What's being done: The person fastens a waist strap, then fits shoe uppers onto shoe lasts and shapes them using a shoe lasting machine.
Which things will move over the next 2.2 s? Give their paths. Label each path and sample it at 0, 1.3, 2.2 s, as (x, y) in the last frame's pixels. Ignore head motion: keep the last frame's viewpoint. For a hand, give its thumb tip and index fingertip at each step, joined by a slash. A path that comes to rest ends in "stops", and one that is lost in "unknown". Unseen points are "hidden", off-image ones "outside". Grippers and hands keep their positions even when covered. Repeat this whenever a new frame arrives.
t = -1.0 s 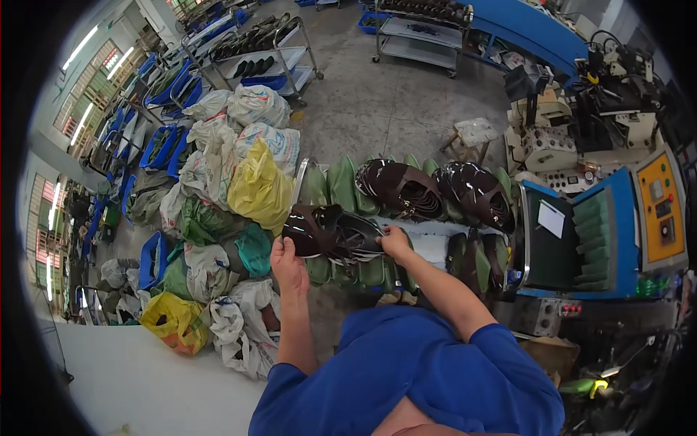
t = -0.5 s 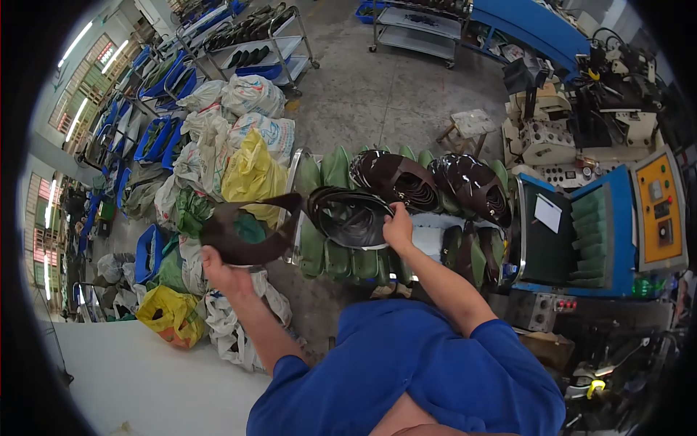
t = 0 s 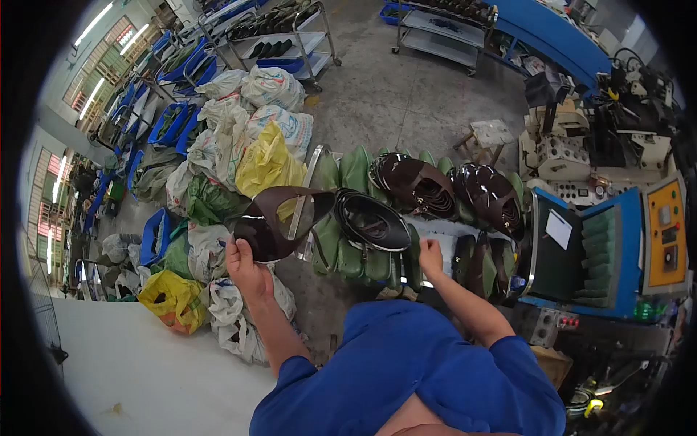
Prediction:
brown shoe upper: (278, 223) (494, 252) (541, 425)
green shoe last: hidden (462, 322) (521, 428)
left hand: (237, 242)/(241, 232) (483, 262)/(493, 228) (552, 421)/(559, 415)
right hand: (420, 237)/(425, 240) (450, 351)/(453, 337) (505, 433)/(509, 429)

